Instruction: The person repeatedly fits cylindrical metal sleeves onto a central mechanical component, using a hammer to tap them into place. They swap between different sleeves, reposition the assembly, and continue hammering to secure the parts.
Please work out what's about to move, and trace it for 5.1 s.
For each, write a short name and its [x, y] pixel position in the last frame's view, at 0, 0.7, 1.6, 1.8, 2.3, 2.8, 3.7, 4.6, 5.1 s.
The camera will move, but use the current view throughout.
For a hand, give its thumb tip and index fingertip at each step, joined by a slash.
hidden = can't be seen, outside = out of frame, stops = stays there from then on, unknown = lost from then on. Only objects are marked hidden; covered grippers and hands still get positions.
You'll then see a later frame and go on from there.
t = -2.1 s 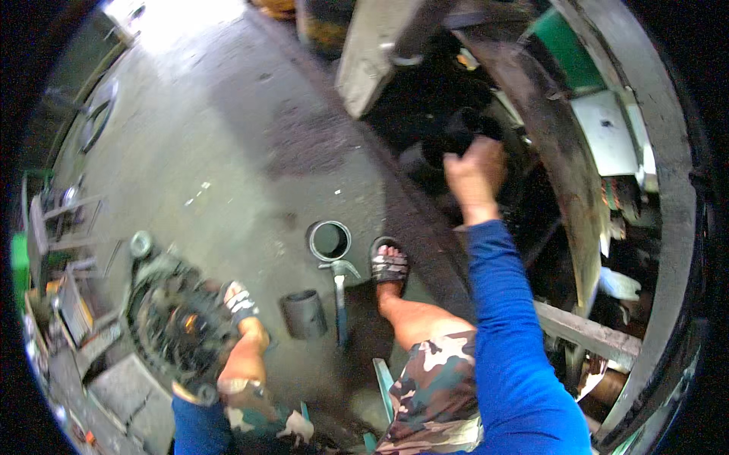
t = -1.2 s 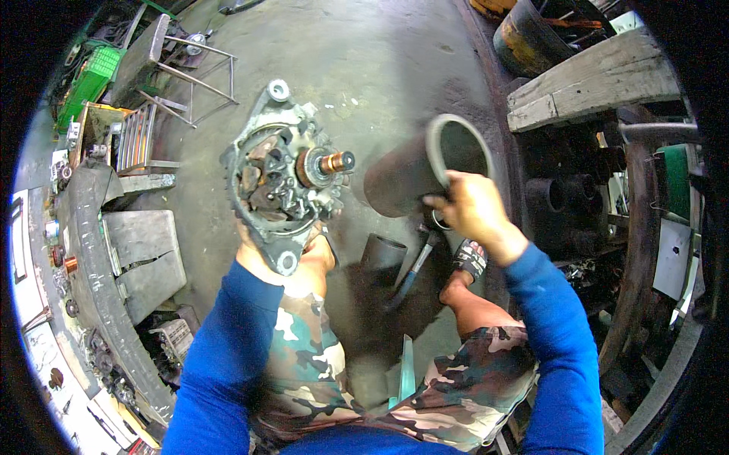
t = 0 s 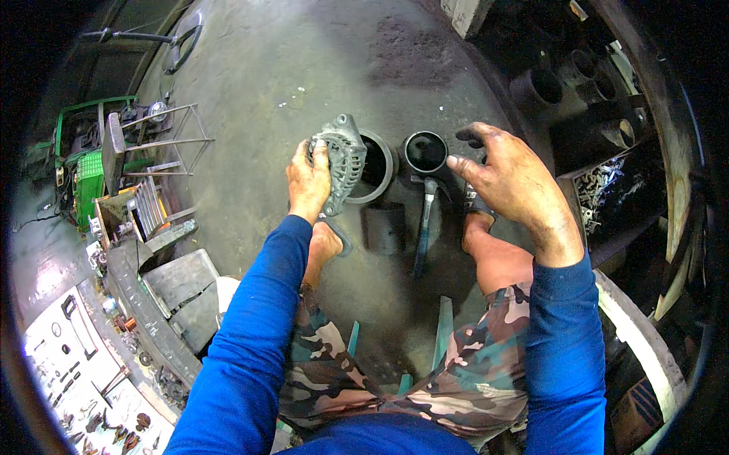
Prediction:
alternator housing with rotor: [339, 163] [359, 165] [366, 160] [370, 164] [363, 167] [374, 159] [365, 164] [367, 174] [358, 156]
left hand: [321, 143]/[305, 141] [353, 159]/[328, 145] [379, 196]/[335, 142] [373, 198]/[348, 136] [329, 189]/[329, 191] [349, 178]/[328, 179] [336, 169]/[312, 157] [329, 165]/[321, 153] [318, 152]/[312, 143]
right hand: [455, 162]/[473, 134] [441, 162]/[459, 133] [429, 163]/[443, 140] [426, 160]/[442, 138] [395, 145]/[412, 127] [407, 145]/[424, 131] [395, 184]/[419, 180] [395, 205]/[411, 197] [389, 185]/[413, 183]

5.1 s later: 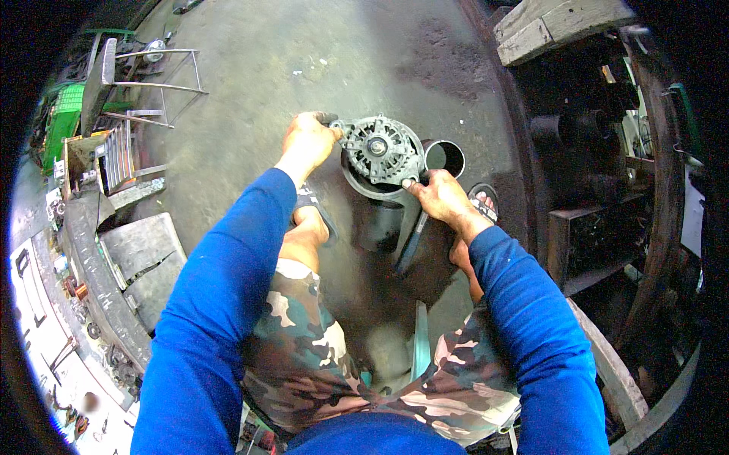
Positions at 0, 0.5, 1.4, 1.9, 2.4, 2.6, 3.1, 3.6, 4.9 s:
alternator housing with rotor: [378, 148] [376, 148] [373, 150] [375, 151] [370, 148] [378, 143] [386, 148] [408, 149] [308, 101]
left hand: [338, 133]/[330, 121] [339, 128]/[328, 120] [343, 128]/[328, 132] [360, 135]/[355, 136] [351, 120]/[361, 132] [359, 116]/[362, 120] [299, 116]/[367, 100] [371, 111]/[393, 108] [200, 114]/[274, 67]
right hand: [404, 185]/[422, 188] [396, 184]/[420, 192] [412, 175]/[425, 148] [409, 177]/[417, 148] [370, 184]/[407, 136] [372, 182]/[413, 140] [349, 241]/[447, 124] [374, 210]/[452, 96] [389, 228]/[401, 200]

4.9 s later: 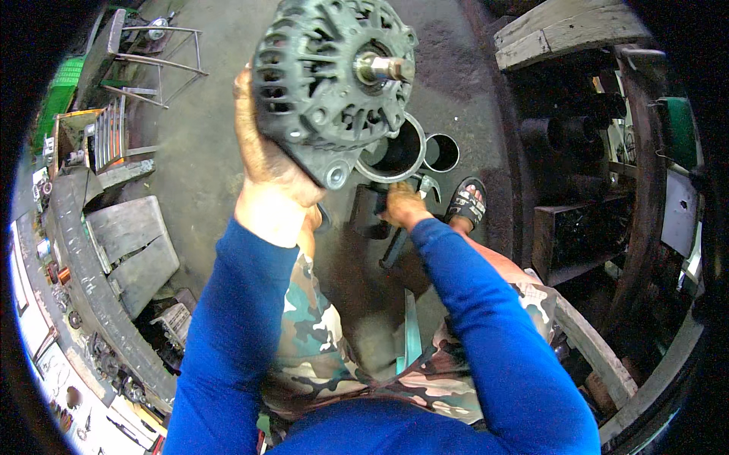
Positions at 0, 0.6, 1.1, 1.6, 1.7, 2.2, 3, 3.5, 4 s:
alternator housing with rotor: [333, 77] [317, 62] [323, 63] [331, 59] [322, 61] [339, 78] [498, 137] [528, 143] [426, 162]
short gray steel sleeve: [371, 210] [389, 237] [458, 156] [450, 152] [452, 150] [443, 153] stops
left hand: [226, 76]/[301, 43] [226, 64]/[299, 38] [242, 57]/[306, 38] [248, 55]/[314, 36] [247, 59]/[309, 37] [268, 66]/[333, 48] [451, 96]/[467, 105] [520, 159]/[484, 121] [415, 129]/[443, 144]
right hand: [380, 217]/[393, 190] [382, 238]/[400, 233] [436, 176]/[440, 168] [432, 173]/[432, 165] [435, 170]/[434, 165] [458, 148]/[471, 124] [529, 142]/[519, 121] [521, 220]/[567, 156] [579, 196]/[573, 178]

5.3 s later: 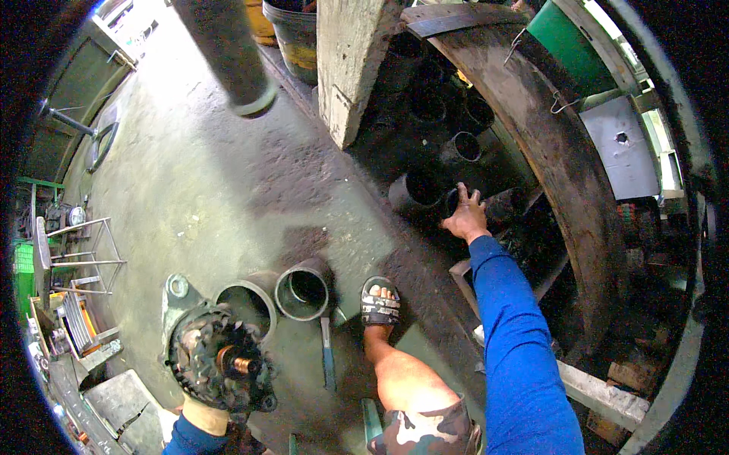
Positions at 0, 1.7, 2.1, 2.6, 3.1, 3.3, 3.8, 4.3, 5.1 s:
alternator housing with rotor: [219, 353] [163, 344] [164, 324] [186, 321] [185, 325] [192, 322] [198, 324] [193, 322] [217, 316]
dark steel sleeve with side hole: [458, 204] outside outside outside outside outside [155, 431] [201, 442] [324, 453]
left hand: [214, 336]/[225, 312] [130, 337]/[193, 311] [127, 340]/[209, 289] [170, 309]/[211, 298] [144, 329]/[214, 281] [163, 301]/[197, 286] [161, 299]/[200, 286] [164, 301]/[193, 285] [198, 297]/[219, 283]
right hand: [441, 224]/[462, 181] outside outside outside outside outside/[159, 441] [221, 454]/[138, 353] outside/[262, 354] outside/[413, 319]

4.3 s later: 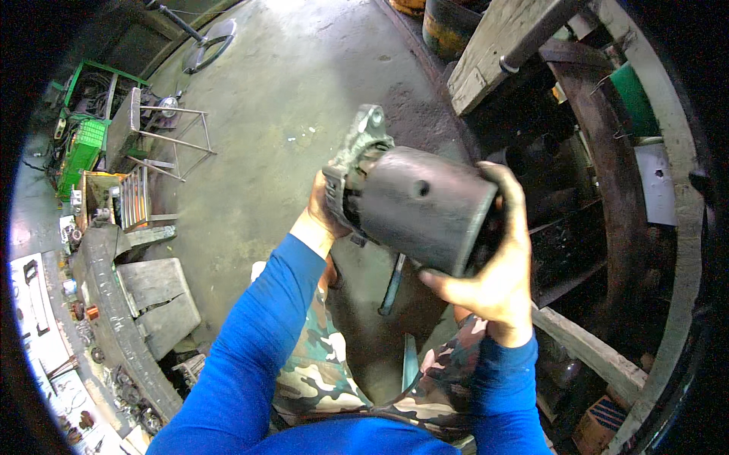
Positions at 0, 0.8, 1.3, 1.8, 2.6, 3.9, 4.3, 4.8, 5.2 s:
alternator housing with rotor: [355, 176] [360, 187] [357, 184] [333, 184] [331, 198] [336, 204] [339, 201] [351, 200] [353, 194]
dark steel sleeve with side hole: [427, 208] [518, 215] [497, 216] [534, 190] stops
dark steel sleeve with side hole: hidden hidden [504, 162] [504, 162] [503, 178] [500, 167] [503, 158] [494, 156] [487, 157]
left hand: [334, 153]/[372, 148] [350, 167]/[373, 163] [343, 155]/[378, 142] [312, 174]/[349, 147] [298, 180]/[345, 158] [331, 178]/[358, 175] [332, 174]/[361, 175] [340, 171]/[372, 177] [337, 164]/[373, 173]
right hand: [433, 274]/[484, 165] [502, 270]/[540, 184] [488, 227]/[518, 198] [514, 182]/[541, 162] [501, 191]/[518, 182] [508, 165]/[524, 162] [515, 156]/[520, 146] [502, 152]/[513, 166] [504, 147]/[501, 157]

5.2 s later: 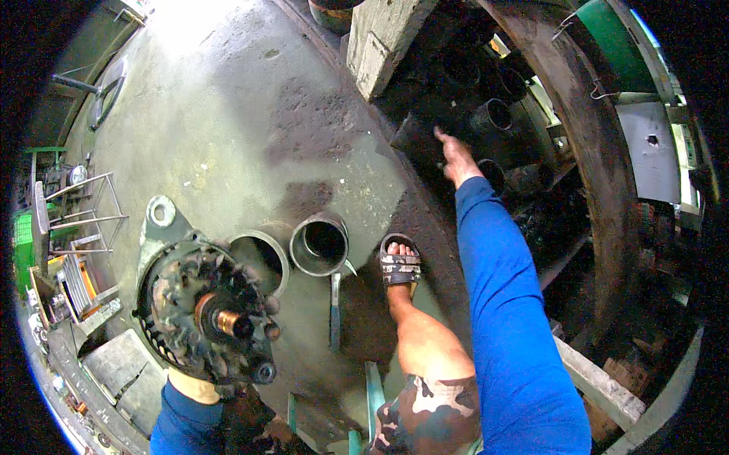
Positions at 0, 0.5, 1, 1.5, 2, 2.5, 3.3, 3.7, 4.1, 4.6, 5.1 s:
alternator housing with rotor: [203, 305] [214, 275] [194, 265] [210, 249] [207, 259] [197, 233] [153, 289] [160, 281] [170, 269] [216, 272] [212, 277]
dark steel sleeve with side hole: [419, 142] [420, 209] [211, 360] [214, 341] [217, 355] [281, 277] [210, 423] [206, 434] [207, 410] [236, 328] [275, 288]
left hand: [170, 274]/[226, 258] [150, 247]/[204, 216] [162, 243]/[191, 222] [177, 241]/[237, 209] [175, 249]/[231, 222] [184, 242]/[234, 216] [151, 269]/[216, 244] [111, 282]/[213, 234] [127, 267]/[220, 230] [189, 236]/[236, 227] [184, 228]/[217, 211]
right hand: [438, 127]/[438, 137] [451, 204]/[443, 188] [253, 395]/[275, 349] [231, 379]/[278, 366] [233, 389]/[268, 370] outside [251, 450]/outside [252, 441]/[211, 444] [259, 429]/[230, 389] [246, 364]/[292, 216] [284, 280]/[317, 212]

